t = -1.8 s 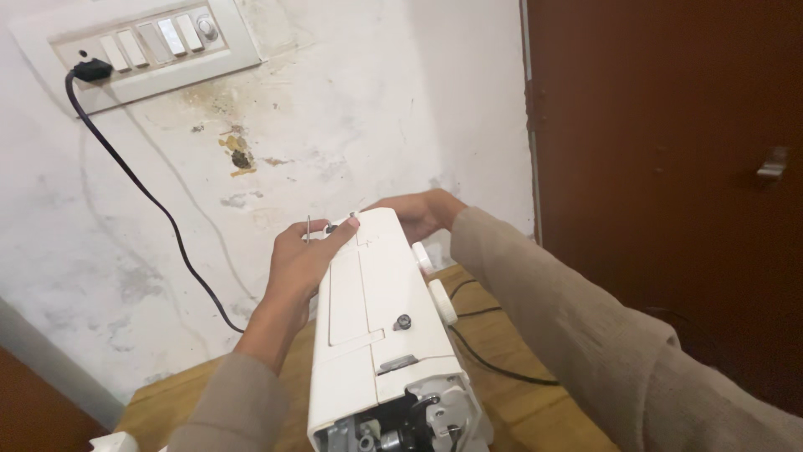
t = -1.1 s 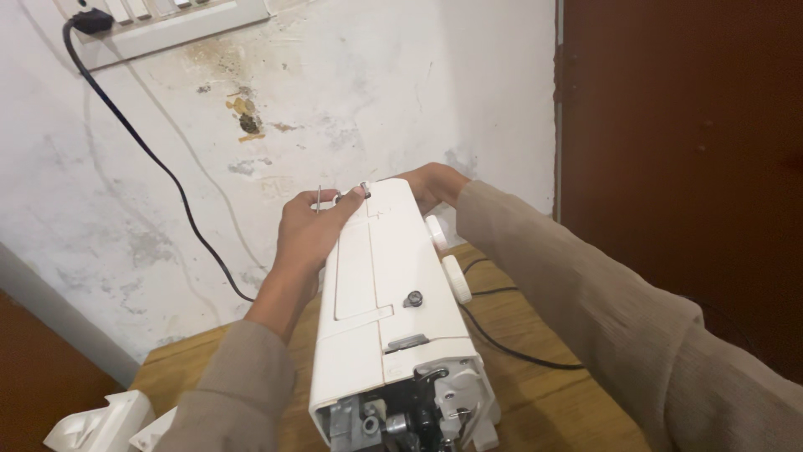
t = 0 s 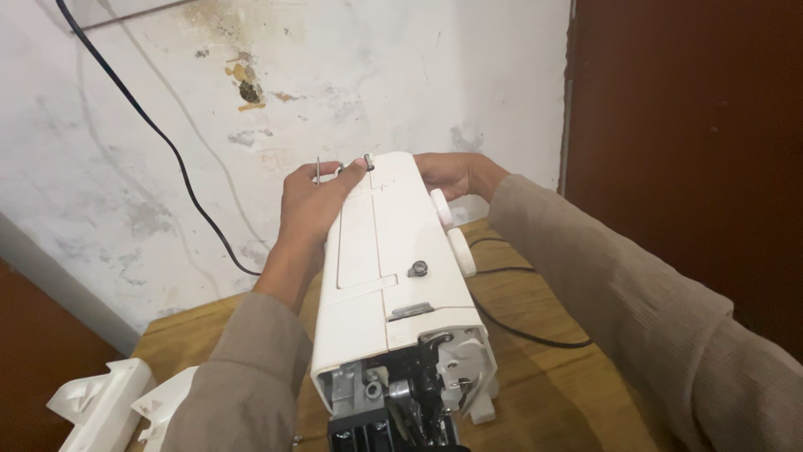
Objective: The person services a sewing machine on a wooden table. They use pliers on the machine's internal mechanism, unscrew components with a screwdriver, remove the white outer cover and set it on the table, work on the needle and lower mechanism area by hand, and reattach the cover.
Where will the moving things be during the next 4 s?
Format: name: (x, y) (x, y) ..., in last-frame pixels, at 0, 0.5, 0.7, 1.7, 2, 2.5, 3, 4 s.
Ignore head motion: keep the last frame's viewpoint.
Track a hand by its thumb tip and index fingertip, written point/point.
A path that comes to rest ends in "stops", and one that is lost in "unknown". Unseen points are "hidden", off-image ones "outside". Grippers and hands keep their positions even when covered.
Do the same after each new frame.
red-handled screwdriver: (317, 173) (317, 175) (315, 174) (293, 199) (274, 295) outside outside outside
left hand: (362, 163)/(339, 170) (363, 162)/(339, 167) (363, 161)/(339, 168) (361, 156)/(335, 180) (321, 242)/(323, 243) (392, 368)/(408, 357) (419, 381)/(402, 362) (420, 377)/(407, 358)
right hand: (361, 168)/(342, 187) (352, 184)/(347, 209) (350, 183)/(346, 210) (480, 210)/(463, 223) (458, 323)/(446, 328) (442, 357)/(437, 362) (425, 335)/(414, 341) (428, 316)/(439, 337)

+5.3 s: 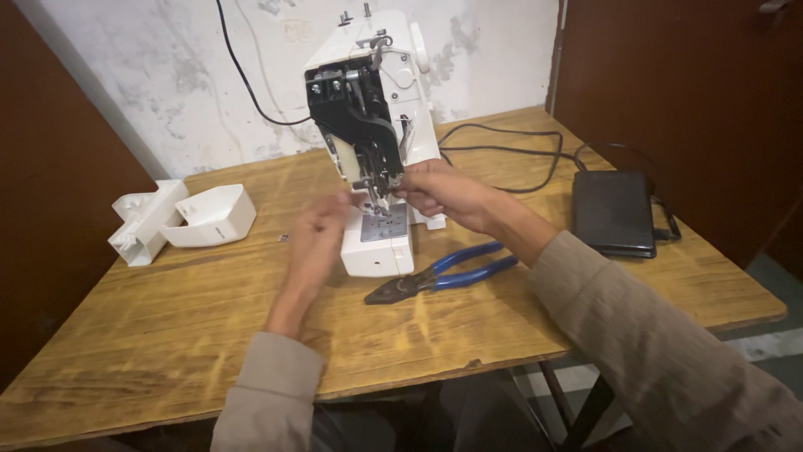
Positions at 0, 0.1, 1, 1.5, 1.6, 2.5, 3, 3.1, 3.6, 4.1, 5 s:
left hand: (349, 198)/(363, 203) (375, 217)/(371, 210) (392, 215)/(392, 206) (395, 214)/(388, 211) (394, 215)/(390, 210) (396, 216)/(390, 215) stops
right hand: (398, 183)/(399, 195) (398, 183)/(399, 197) (399, 191)/(386, 188) (400, 180)/(394, 192) (399, 179)/(395, 193) (401, 176)/(395, 194) (399, 174)/(395, 192) (398, 176)/(395, 193) (402, 184)/(397, 195) (395, 194)/(387, 189) (396, 193)/(384, 189)

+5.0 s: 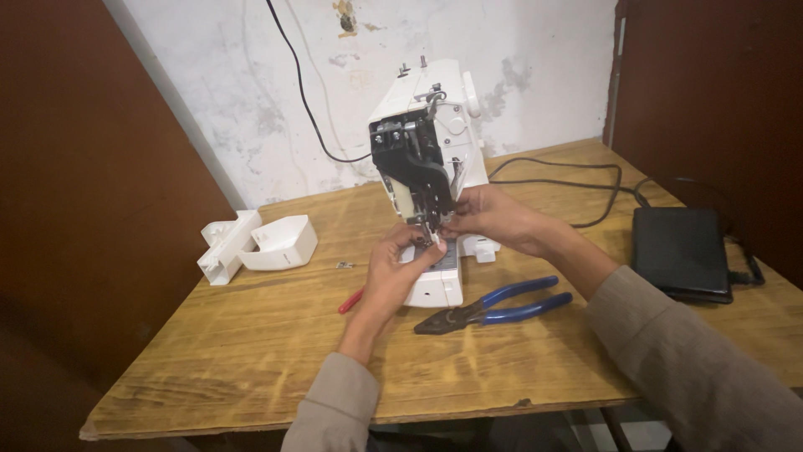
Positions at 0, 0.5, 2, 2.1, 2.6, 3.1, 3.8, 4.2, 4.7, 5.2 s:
right hand: (447, 224)/(435, 220) (444, 226)/(433, 223) (442, 227)/(431, 221) (442, 227)/(432, 222) (442, 228)/(427, 219) (442, 227)/(429, 221) (449, 247)/(446, 243) (453, 242)/(448, 240) (457, 236)/(451, 237) (461, 229)/(455, 239)

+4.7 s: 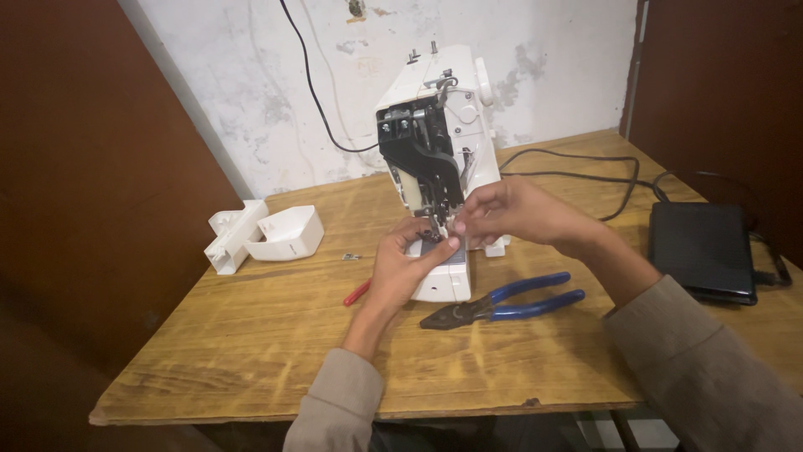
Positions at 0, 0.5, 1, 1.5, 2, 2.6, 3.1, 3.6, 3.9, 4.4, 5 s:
sewing machine needle: hidden (468, 237) (484, 243) (482, 232) (472, 234) (467, 243) (469, 243) (467, 245) (467, 245) (477, 229) (478, 231)
left hand: (455, 244)/(450, 238) (441, 243)/(440, 233) (439, 241)/(440, 234) (417, 231)/(408, 214) (463, 266)/(462, 243) (458, 265)/(455, 263) (446, 270)/(448, 265) (452, 266)/(463, 258) (458, 263)/(464, 259) (458, 263)/(461, 264) (422, 247)/(426, 249)
right hand: (465, 229)/(459, 230) (470, 222)/(463, 232) (483, 238)/(478, 244) (484, 223)/(478, 231) (475, 225)/(469, 231) (471, 233)/(463, 235) (474, 232)/(465, 233) (473, 236)/(462, 237) (472, 236)/(461, 238) (483, 216)/(474, 219) (484, 224)/(475, 228)

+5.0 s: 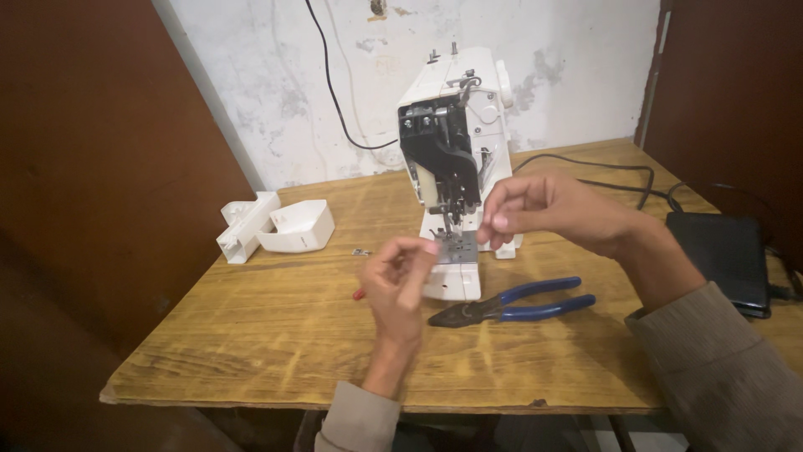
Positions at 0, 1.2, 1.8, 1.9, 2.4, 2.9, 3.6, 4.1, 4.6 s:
sewing machine needle: (489, 232) (465, 233) (460, 240) (459, 241) (456, 239) stops
left hand: (433, 245)/(437, 247) (450, 239)/(452, 233) (445, 239)/(447, 231) stops
right hand: (496, 225)/(487, 228) (474, 233)/(468, 230) (469, 239)/(463, 238) (469, 239)/(461, 237) (464, 235)/(459, 234) stops

